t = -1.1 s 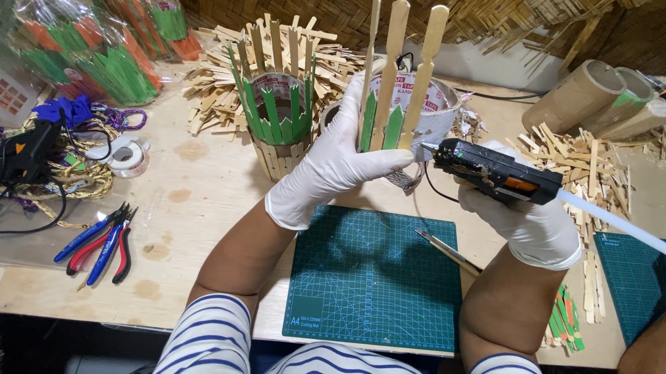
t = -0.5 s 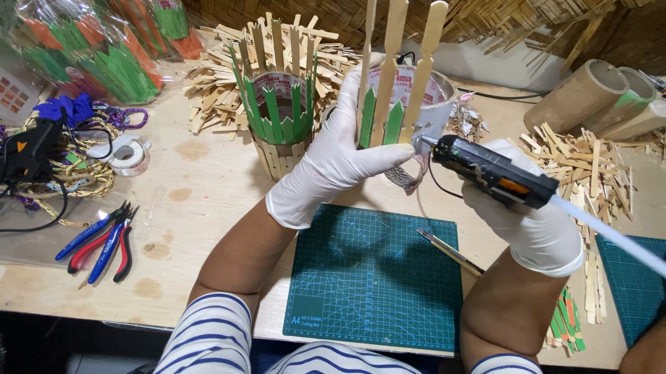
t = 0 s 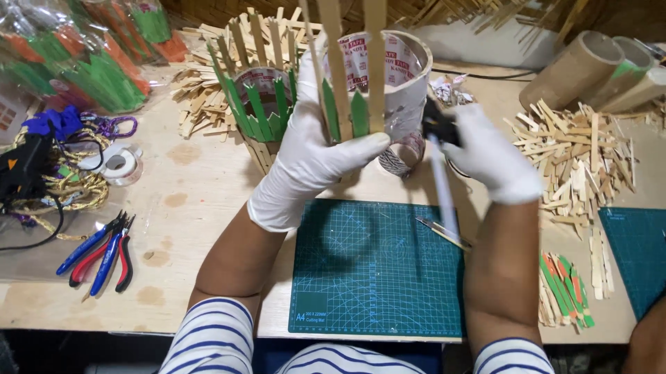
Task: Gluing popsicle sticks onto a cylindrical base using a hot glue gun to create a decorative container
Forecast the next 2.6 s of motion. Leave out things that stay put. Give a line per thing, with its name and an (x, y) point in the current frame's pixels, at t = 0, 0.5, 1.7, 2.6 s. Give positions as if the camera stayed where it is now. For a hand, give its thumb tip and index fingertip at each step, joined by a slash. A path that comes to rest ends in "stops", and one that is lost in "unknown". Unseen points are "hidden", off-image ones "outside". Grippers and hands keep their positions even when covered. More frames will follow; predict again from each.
tape roll core with popsicle sticks: (375, 88) (389, 140) (390, 237) (392, 238)
black hot glue gun: (440, 125) (447, 150) (411, 135) (411, 135)
short green popsicle stick: hidden hidden (566, 267) (417, 242)
left hand: (390, 138)/(331, 31) (391, 216)/(393, 130) (385, 267)/(391, 200) (382, 265)/(392, 204)
right hand: (441, 143)/(438, 125) (450, 161)/(445, 129) (569, 288)/(568, 280) (430, 236)/(433, 221)

